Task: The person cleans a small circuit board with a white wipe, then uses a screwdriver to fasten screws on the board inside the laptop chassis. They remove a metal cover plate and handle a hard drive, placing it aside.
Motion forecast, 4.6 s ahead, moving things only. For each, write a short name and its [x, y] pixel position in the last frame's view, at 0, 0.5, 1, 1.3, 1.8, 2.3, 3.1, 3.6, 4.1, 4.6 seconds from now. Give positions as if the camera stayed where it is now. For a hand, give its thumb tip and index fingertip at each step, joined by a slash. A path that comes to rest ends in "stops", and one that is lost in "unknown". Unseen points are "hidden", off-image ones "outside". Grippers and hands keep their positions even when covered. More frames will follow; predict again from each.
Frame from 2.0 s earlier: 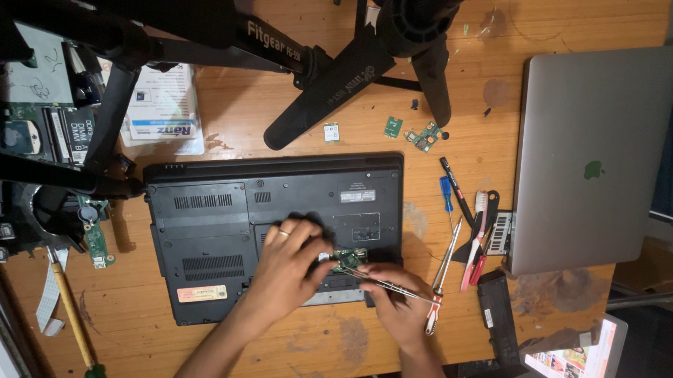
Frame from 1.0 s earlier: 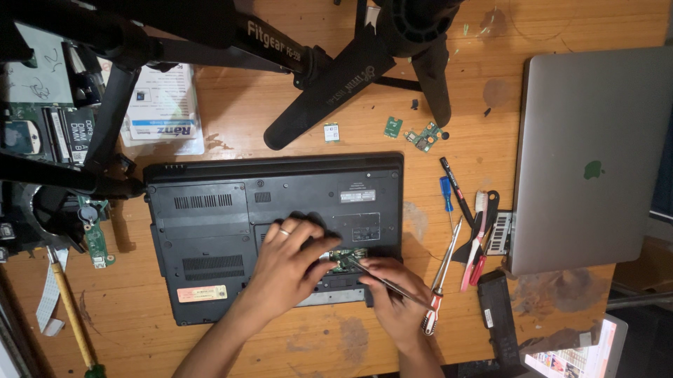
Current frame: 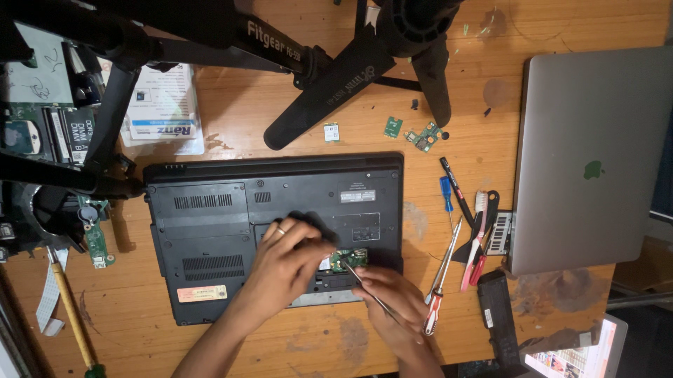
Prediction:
metal tweezers: [379, 299] [373, 294] [372, 295] [383, 283] [380, 277] [380, 277] [379, 277] [378, 279] [378, 280] [385, 284]
right hand: [356, 289]/[366, 280] [351, 283]/[361, 276] [352, 281]/[357, 276] [360, 270]/[359, 265] [356, 267]/[357, 263] [354, 268]/[357, 264] [353, 268]/[356, 263] [352, 269]/[357, 264] [352, 272]/[360, 265] [361, 279]/[369, 269]

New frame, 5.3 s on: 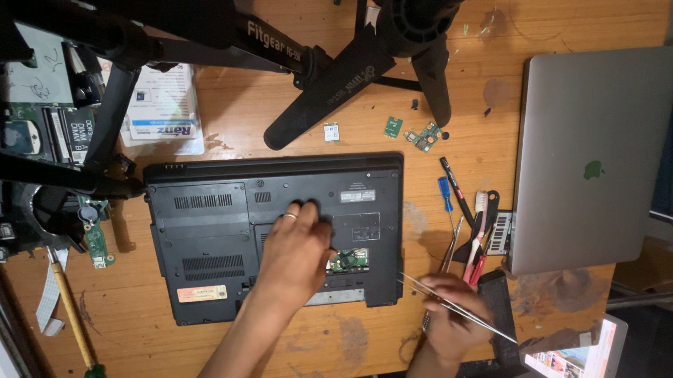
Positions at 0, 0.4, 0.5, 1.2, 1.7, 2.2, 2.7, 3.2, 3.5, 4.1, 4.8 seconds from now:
metal tweezers: [456, 308] [464, 272] [445, 265] [425, 250] [411, 252] stops
red and white handled screwdriver: [444, 271] [444, 271] [444, 271] [444, 271] [444, 271] [438, 290] [479, 318] [498, 349] [371, 338] [349, 308] [306, 309]
left hand: [330, 254]/[324, 235] [333, 252]/[321, 244] [327, 253]/[318, 245] [240, 249]/[229, 238] [242, 249]/[232, 237] [244, 250]/[234, 237] [245, 250]/[234, 237] [246, 249]/[235, 237] [245, 250]/[234, 238] [260, 254]/[254, 238] [316, 252]/[309, 250]
right hand: [430, 296]/[441, 288] [438, 272]/[444, 265] [429, 268]/[437, 267] [410, 259]/[431, 268] [457, 293]/[467, 301] [430, 305]/[449, 300] [461, 329]/[493, 315] outside/[446, 342] [380, 356]/[387, 307] [319, 309]/[330, 280] [290, 278]/[307, 269]

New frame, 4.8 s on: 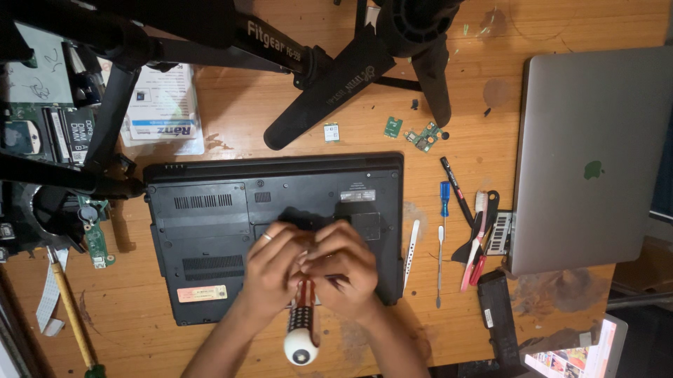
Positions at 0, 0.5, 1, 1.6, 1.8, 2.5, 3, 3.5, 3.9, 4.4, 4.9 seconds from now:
red and white handled screwdriver: [304, 310] [296, 309] [305, 309] [298, 309] [306, 309] [327, 306] [409, 326] [446, 262] [479, 279] [455, 267] [450, 275]
thin metal spudger: [440, 266] [440, 266] [440, 266] [440, 266] [440, 266] [440, 266] [440, 266] [440, 266] [440, 266] [440, 266] [445, 293]
left hand: [315, 252]/[308, 250] [316, 256]/[301, 247] [315, 247]/[307, 247] [311, 251]/[299, 251] [316, 252]/[309, 239] [314, 251]/[306, 245] [308, 237]/[303, 228] [315, 235]/[311, 224] [311, 232]/[307, 225] [311, 232]/[306, 223] [305, 229]/[302, 219]
right hand: [289, 278]/[306, 269] [303, 265]/[295, 269] [296, 274]/[303, 270] [296, 275]/[300, 269] [305, 264]/[303, 265] [307, 273]/[315, 257] [385, 306]/[365, 289] [446, 285]/[456, 277] [470, 300]/[477, 296] [444, 286]/[454, 283] [439, 313]/[442, 306]

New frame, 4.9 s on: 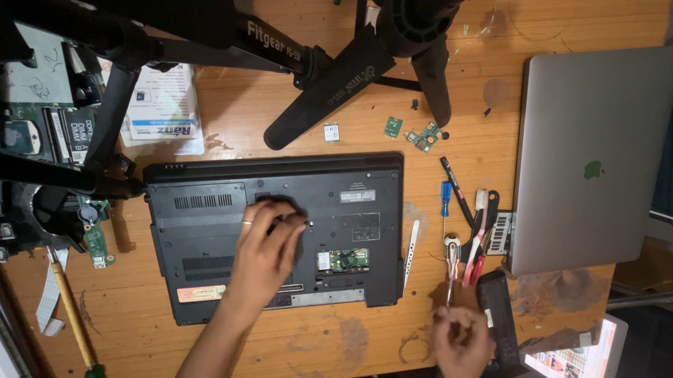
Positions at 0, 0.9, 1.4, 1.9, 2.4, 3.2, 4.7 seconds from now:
thin metal spudger: [449, 294] [357, 248] [357, 241] [357, 251] [319, 241] [443, 241] [461, 230]
silver laptop optical drive: hidden hidden hidden hidden hidden [402, 216] [422, 214]
left hand: [307, 230]/[304, 219] [310, 252]/[315, 245] [294, 265]/[304, 254] [237, 219]/[249, 210] [255, 223]/[260, 211] [297, 230]/[296, 214] [303, 233]/[299, 211]
right hand: [440, 313]/[443, 306] [366, 250]/[360, 240] [349, 248]/[357, 238] [348, 243]/[346, 237] [316, 244]/[315, 244] [427, 233]/[426, 227] [449, 223]/[458, 211]

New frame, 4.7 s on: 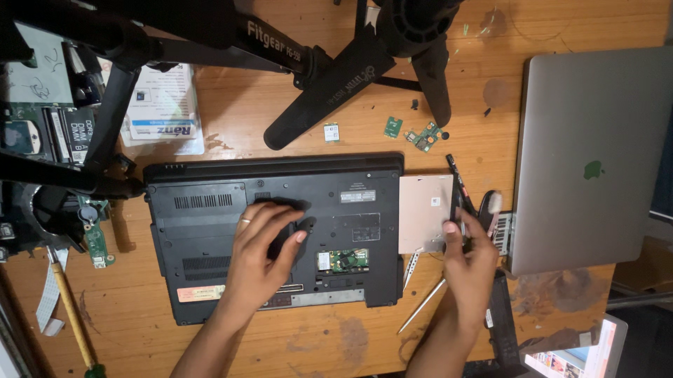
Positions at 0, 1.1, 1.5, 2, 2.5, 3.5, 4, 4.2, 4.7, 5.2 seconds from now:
red and white handled screwdriver: [429, 297] [429, 297] [429, 297] [429, 297] [426, 252] [439, 250] stops
thin metal spudger: [463, 229] [516, 243] [491, 280] [474, 254] [446, 263] stops
silver laptop optical drive: [423, 213] [464, 210] [425, 266] [300, 252] [294, 253] [307, 254] [315, 244] [311, 266] [303, 268] [289, 262]
left hand: [304, 232]/[300, 210] [304, 234]/[298, 211] [323, 297]/[319, 235] [270, 261]/[284, 227] [261, 258]/[278, 227] [273, 255]/[290, 230] [236, 243]/[283, 220] [247, 258]/[296, 228] [220, 253]/[277, 209] [195, 242]/[254, 220]
right hand: [450, 222]/[459, 211] [497, 234]/[504, 222] [466, 277]/[471, 261] [463, 261]/[469, 247] [420, 264]/[423, 258] [361, 281]/[371, 244] [368, 275]/[379, 243] [375, 281]/[382, 269] [359, 289]/[356, 287] [353, 281]/[364, 259]

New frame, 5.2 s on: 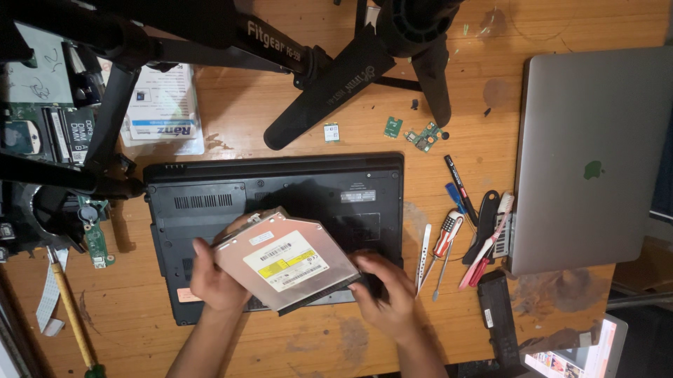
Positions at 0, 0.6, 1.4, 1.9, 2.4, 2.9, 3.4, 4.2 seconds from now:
silver laptop optical drive: [288, 262] [296, 266] [310, 264] [321, 260] stops
left hand: [194, 243]/[254, 220] [215, 256]/[264, 229] [231, 273]/[268, 243] [264, 255]/[293, 238] [261, 257]/[287, 236] stops
right hand: [352, 282]/[363, 260] [336, 300]/[332, 280] [360, 278]/[361, 268] [371, 273]/[377, 266] [372, 274]/[380, 265] [368, 276]/[375, 270] [372, 274]/[379, 270] [364, 277]/[368, 264]

